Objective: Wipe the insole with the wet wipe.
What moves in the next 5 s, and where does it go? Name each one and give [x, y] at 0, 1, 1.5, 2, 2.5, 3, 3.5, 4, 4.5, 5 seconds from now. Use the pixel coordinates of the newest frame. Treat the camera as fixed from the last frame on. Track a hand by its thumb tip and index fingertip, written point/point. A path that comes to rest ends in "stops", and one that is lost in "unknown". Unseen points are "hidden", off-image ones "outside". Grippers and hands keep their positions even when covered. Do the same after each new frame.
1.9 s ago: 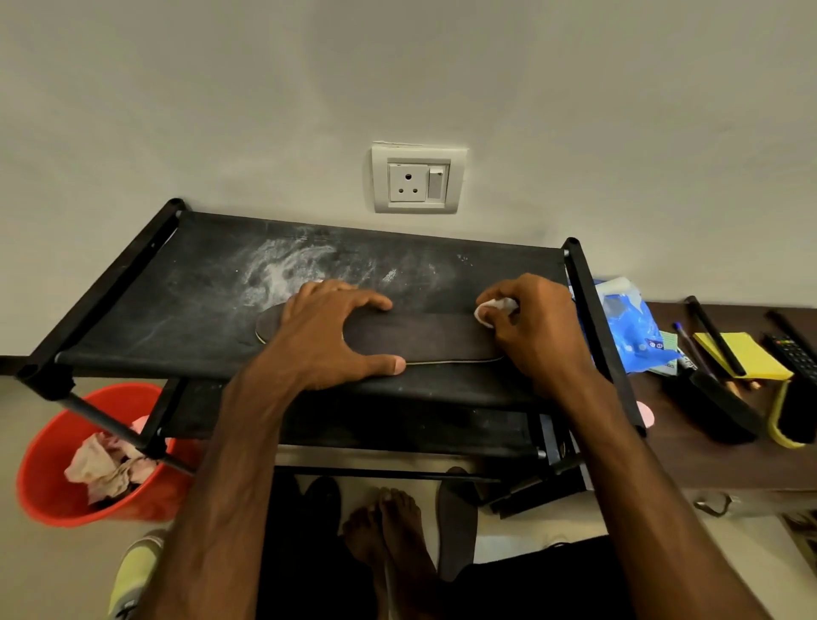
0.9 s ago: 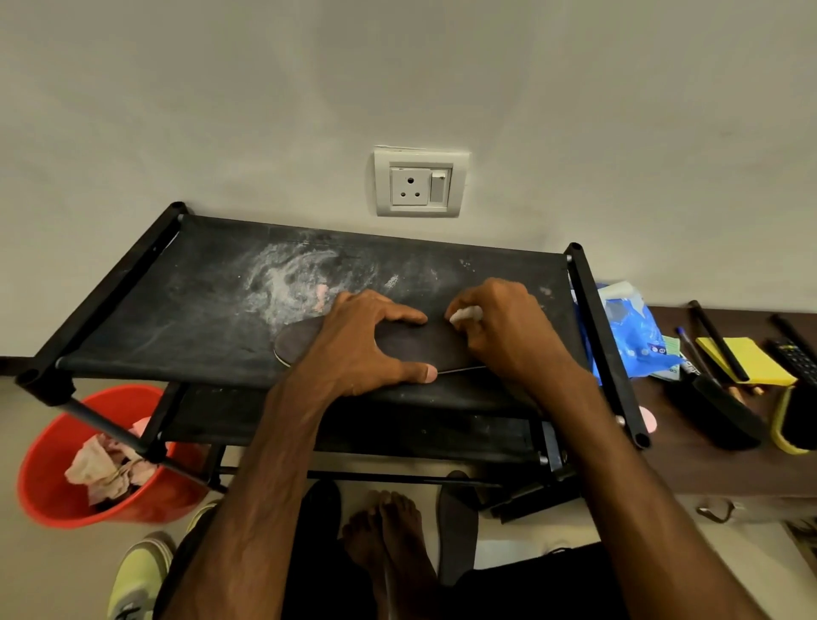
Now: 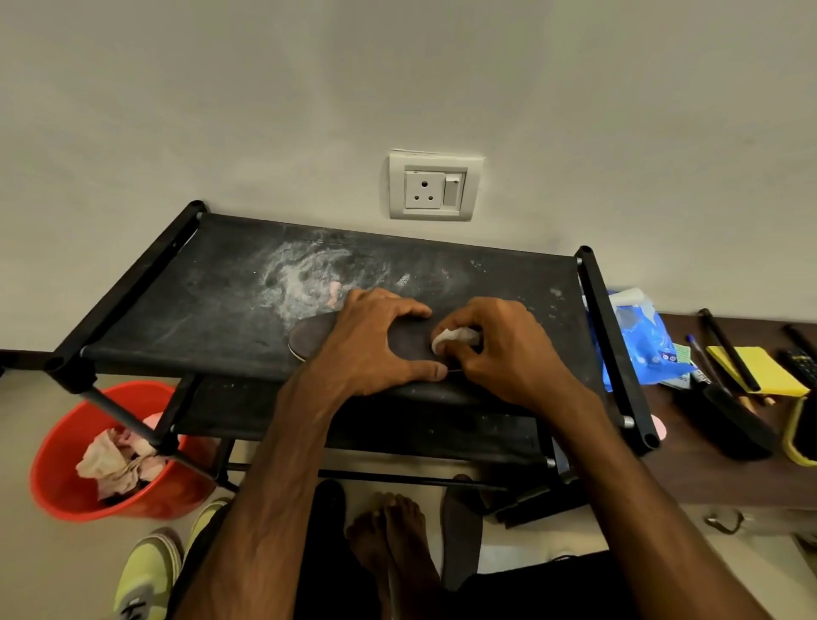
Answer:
white wet wipe: [454, 337] [458, 306] [450, 301] [442, 321] [427, 301] [417, 301] [402, 296] [368, 307] [338, 329] [363, 328]
left hand: [447, 374]/[431, 310] [390, 368]/[370, 300] [393, 371]/[373, 298] [382, 367]/[360, 295] [376, 364]/[357, 297] [367, 360]/[354, 292] [368, 361]/[355, 293] [366, 362]/[354, 293] [340, 360]/[350, 296] [369, 366]/[350, 287]
right hand: [444, 346]/[435, 342] [458, 313]/[443, 310] [450, 308]/[435, 304] [433, 328]/[423, 323] [424, 305]/[412, 306] [418, 306]/[402, 301] [407, 301]/[385, 299] [372, 312]/[351, 309] [346, 339]/[314, 334] [356, 338]/[344, 329]

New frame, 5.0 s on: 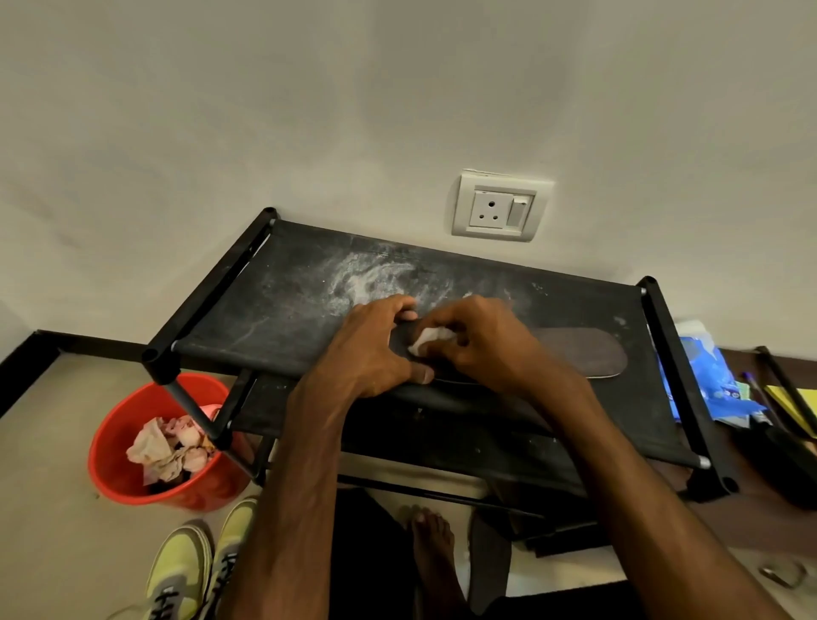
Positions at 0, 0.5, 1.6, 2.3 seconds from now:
white wet wipe: [431, 339] [524, 332] [654, 323] outside
plain dark brown insole: [498, 350] [512, 353] [608, 326] [649, 614]
left hand: [435, 377]/[416, 298] [438, 369]/[435, 295] [567, 390]/[548, 370] outside
right hand: [423, 348]/[412, 339] [509, 339]/[506, 333] [642, 322]/[648, 306] outside/[784, 617]

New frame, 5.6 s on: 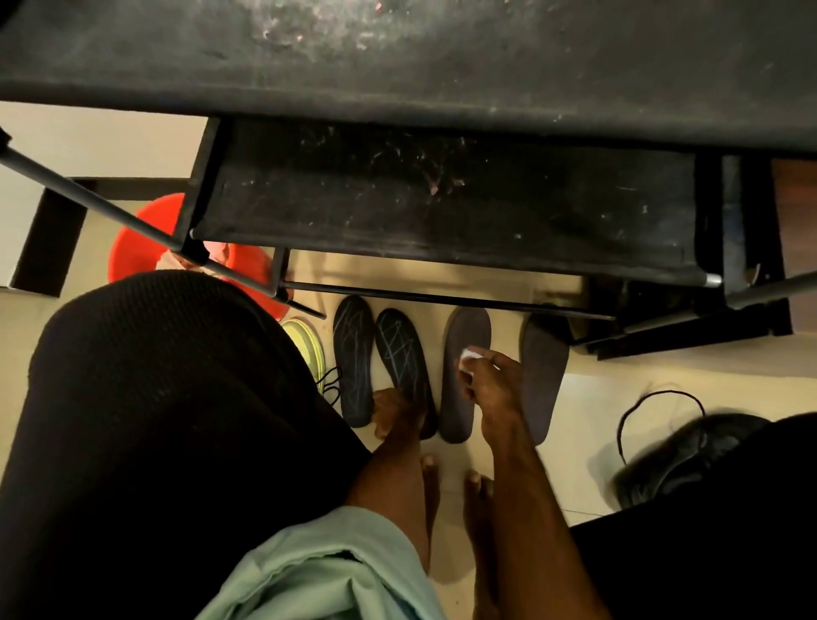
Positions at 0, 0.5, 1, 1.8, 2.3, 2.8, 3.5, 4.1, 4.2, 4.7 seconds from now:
white wet wipe: [470, 357] [469, 356] [479, 350] [689, 541] hidden outside outside outside outside outside
black insole with white scribbles: hidden hidden [435, 370] [503, 410] hidden outside outside outside outside outside
right hand: [464, 356]/[465, 350] [465, 354]/[466, 349] [477, 350]/[472, 353] [615, 554]/[580, 503] unknown

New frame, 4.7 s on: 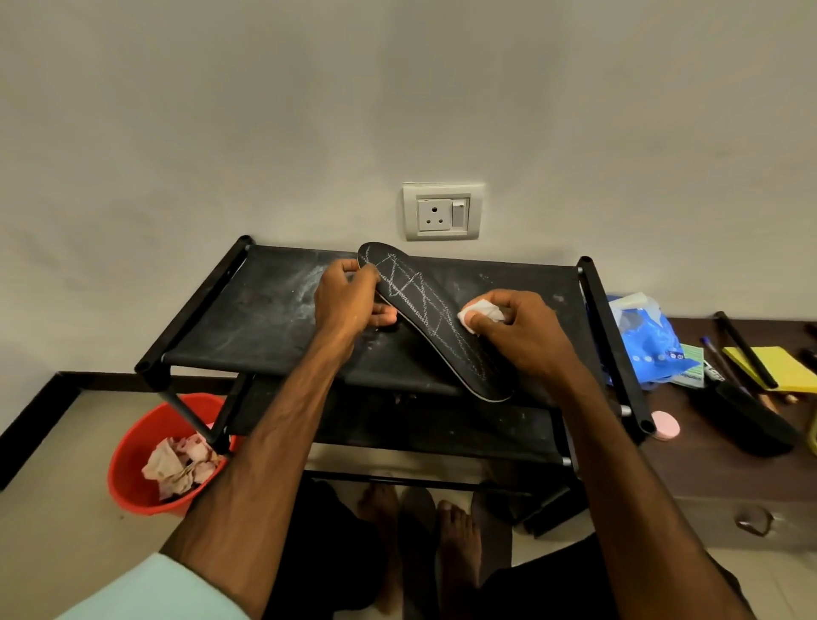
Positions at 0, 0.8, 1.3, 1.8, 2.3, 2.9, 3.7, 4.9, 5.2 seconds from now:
white wet wipe: [480, 313] [493, 285] [445, 297] [414, 300] [414, 289] [425, 283] [394, 276] [378, 312] [372, 313]
black insole with white scribbles: [434, 320] [452, 322] [473, 340] [470, 340] stops
left hand: [370, 278]/[367, 273] [362, 294]/[358, 280] [424, 337]/[396, 293] [411, 358]/[394, 306] [377, 283]/[386, 265] [409, 288]/[408, 276] [370, 272]/[379, 269] [401, 355]/[384, 310] [402, 355]/[379, 301]
right hand: [470, 314]/[468, 311] [485, 284]/[481, 279] [446, 299]/[437, 285] [420, 302]/[408, 283] [422, 286]/[419, 274] [424, 291]/[428, 266] [394, 281]/[393, 268] [380, 314]/[373, 301] [372, 319]/[365, 300]

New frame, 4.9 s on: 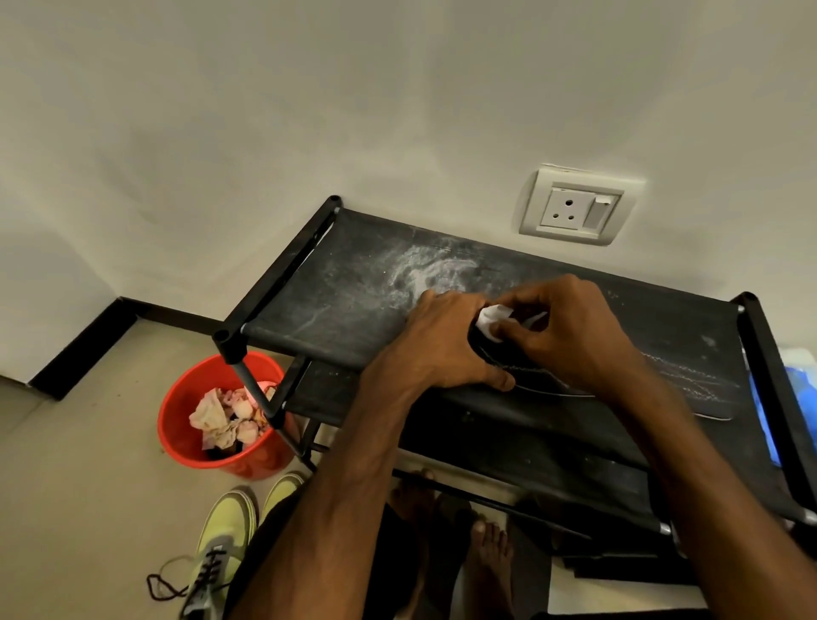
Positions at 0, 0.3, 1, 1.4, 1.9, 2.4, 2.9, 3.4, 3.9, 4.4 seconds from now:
white wet wipe: [493, 320] [484, 319] [487, 342] [487, 344] [510, 328] [482, 353] [488, 351] [487, 338] [529, 313] [500, 322]
left hand: [514, 378]/[493, 315] [514, 378]/[488, 303] [516, 381]/[486, 303] [516, 381]/[489, 302] [481, 353]/[483, 304] [471, 337]/[485, 323] [478, 337]/[482, 326] [481, 337]/[483, 327] [475, 338]/[483, 319] [516, 386]/[494, 288]
right hand: [495, 323]/[487, 305] [484, 327]/[478, 302] [487, 352]/[481, 335] [489, 353]/[484, 338] [513, 339]/[512, 313] [479, 359]/[482, 347] [492, 355]/[495, 347] [494, 343]/[495, 338] [533, 325]/[535, 302] [510, 322]/[499, 307]

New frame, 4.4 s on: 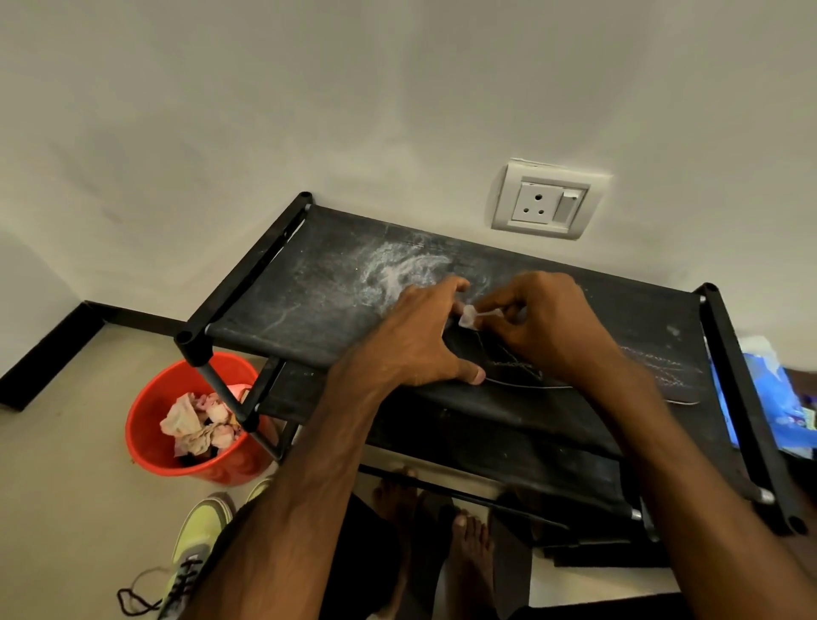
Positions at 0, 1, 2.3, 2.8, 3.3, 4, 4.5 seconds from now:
white wet wipe: [471, 316] [476, 324] [503, 302] [512, 303] [500, 314] [499, 329] [501, 330]
left hand: [487, 379]/[465, 283] [485, 378]/[463, 288] [486, 378]/[468, 299] [485, 378]/[469, 299] [493, 377]/[478, 297] [502, 379]/[479, 290] [504, 383]/[480, 302]
right hand: [481, 316]/[470, 301] [488, 323]/[470, 317] [510, 314]/[507, 291] [527, 319]/[511, 290] [493, 327]/[490, 302] [493, 336]/[476, 325] [494, 339]/[478, 322]

